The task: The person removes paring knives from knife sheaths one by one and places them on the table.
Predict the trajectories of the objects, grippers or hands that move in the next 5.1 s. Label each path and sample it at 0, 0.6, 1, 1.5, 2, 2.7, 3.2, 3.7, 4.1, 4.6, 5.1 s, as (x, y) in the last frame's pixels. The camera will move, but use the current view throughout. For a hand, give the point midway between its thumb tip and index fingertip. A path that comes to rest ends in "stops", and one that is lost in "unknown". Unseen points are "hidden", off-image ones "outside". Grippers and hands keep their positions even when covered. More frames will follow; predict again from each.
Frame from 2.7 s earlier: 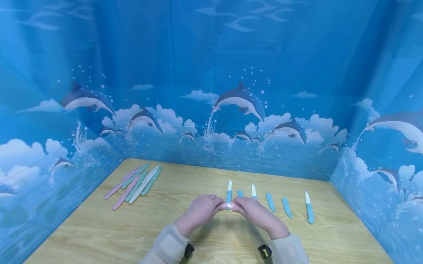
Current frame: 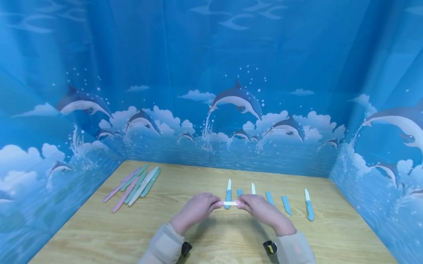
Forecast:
pink paring knife: (223, 203) (223, 203) (222, 203) (221, 203) (208, 188) (202, 180) (200, 182) (203, 181) (202, 181) (203, 182) (201, 189)
pink knife sheath: (239, 203) (239, 204) (241, 204) (242, 203) (251, 192) (221, 183) hidden hidden hidden hidden hidden
left hand: (221, 205) (220, 205) (220, 206) (217, 204) (205, 192) (201, 189) (196, 191) (198, 193) (196, 195) (199, 195) (186, 179)
right hand: (237, 206) (237, 206) (238, 207) (242, 205) (249, 195) (221, 186) (213, 189) (213, 193) (215, 195) stops

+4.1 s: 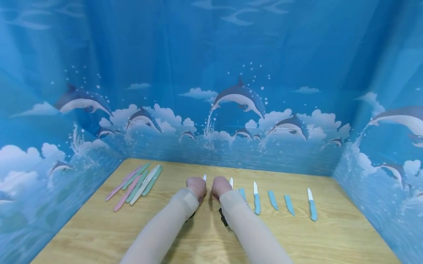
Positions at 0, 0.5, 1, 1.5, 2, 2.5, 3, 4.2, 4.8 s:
green paring knife: (149, 187) (149, 187) (149, 187) (151, 185) (154, 182) (156, 180) (158, 180) (194, 185) (214, 196)
green knife sheath: (158, 173) (158, 173) (158, 173) (158, 173) (158, 173) (160, 173) (163, 174) (206, 181) (223, 195)
left hand: (198, 194) (201, 194) (188, 178) (169, 175) (158, 180) (155, 181) (153, 184) (193, 186) (215, 197)

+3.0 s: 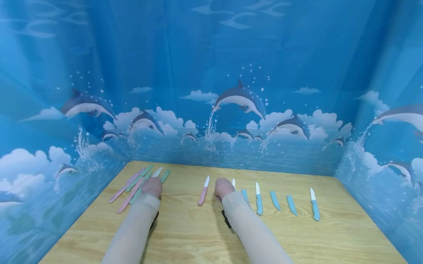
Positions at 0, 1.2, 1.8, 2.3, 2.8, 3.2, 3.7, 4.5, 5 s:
green paring knife: (161, 181) (196, 186) (216, 197) (221, 201) stops
green knife sheath: (165, 175) (208, 182) (225, 196) (230, 201) (232, 202) (233, 202) (234, 203) stops
left hand: (156, 186) (195, 188) (217, 198) (222, 203) stops
right hand: (220, 196) (221, 190) (225, 198) (228, 205) (228, 204) (228, 205) (229, 205) stops

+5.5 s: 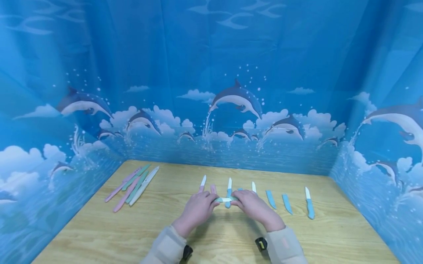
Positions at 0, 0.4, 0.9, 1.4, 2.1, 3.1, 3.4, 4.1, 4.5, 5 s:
green paring knife: (219, 200) (219, 199) (219, 199) (219, 199) (219, 199) (219, 200) (215, 198) (196, 183) (179, 179) (179, 182)
green knife sheath: (235, 199) (235, 199) (236, 198) (237, 198) (238, 197) (238, 198) (243, 196) (226, 191) (196, 173) hidden
left hand: (218, 201) (218, 201) (218, 202) (217, 201) (217, 201) (217, 202) (213, 200) (192, 187) (176, 185) (173, 191)
right hand: (229, 202) (230, 203) (231, 202) (232, 201) (234, 201) (234, 202) (241, 200) (226, 191) (196, 180) (185, 189)

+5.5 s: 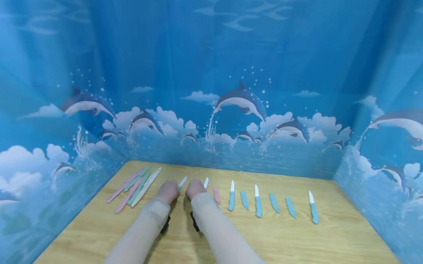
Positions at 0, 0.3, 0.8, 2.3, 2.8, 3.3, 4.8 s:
white-handled paring knife: (140, 195) (140, 195) (140, 195) (140, 195) hidden hidden (221, 214)
white knife sheath: (155, 175) (155, 175) (155, 175) (155, 175) hidden hidden (231, 213)
left hand: (174, 193) (176, 193) (176, 191) (145, 190) unknown
right hand: (189, 192) (190, 191) (189, 193) (187, 195) (184, 188) (183, 176) (228, 215)

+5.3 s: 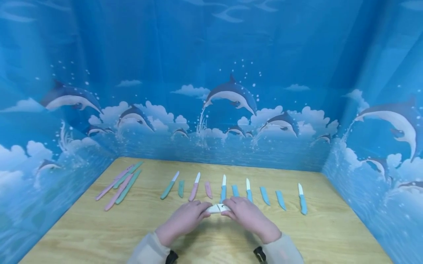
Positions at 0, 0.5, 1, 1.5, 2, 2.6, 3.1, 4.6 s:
white knife sheath: (224, 208) (224, 208) (224, 209) (226, 208) (228, 207) (230, 206) (232, 205) (235, 205)
right hand: (221, 210) (221, 211) (221, 211) (223, 211) (223, 210) (227, 208) (229, 208) (231, 208)

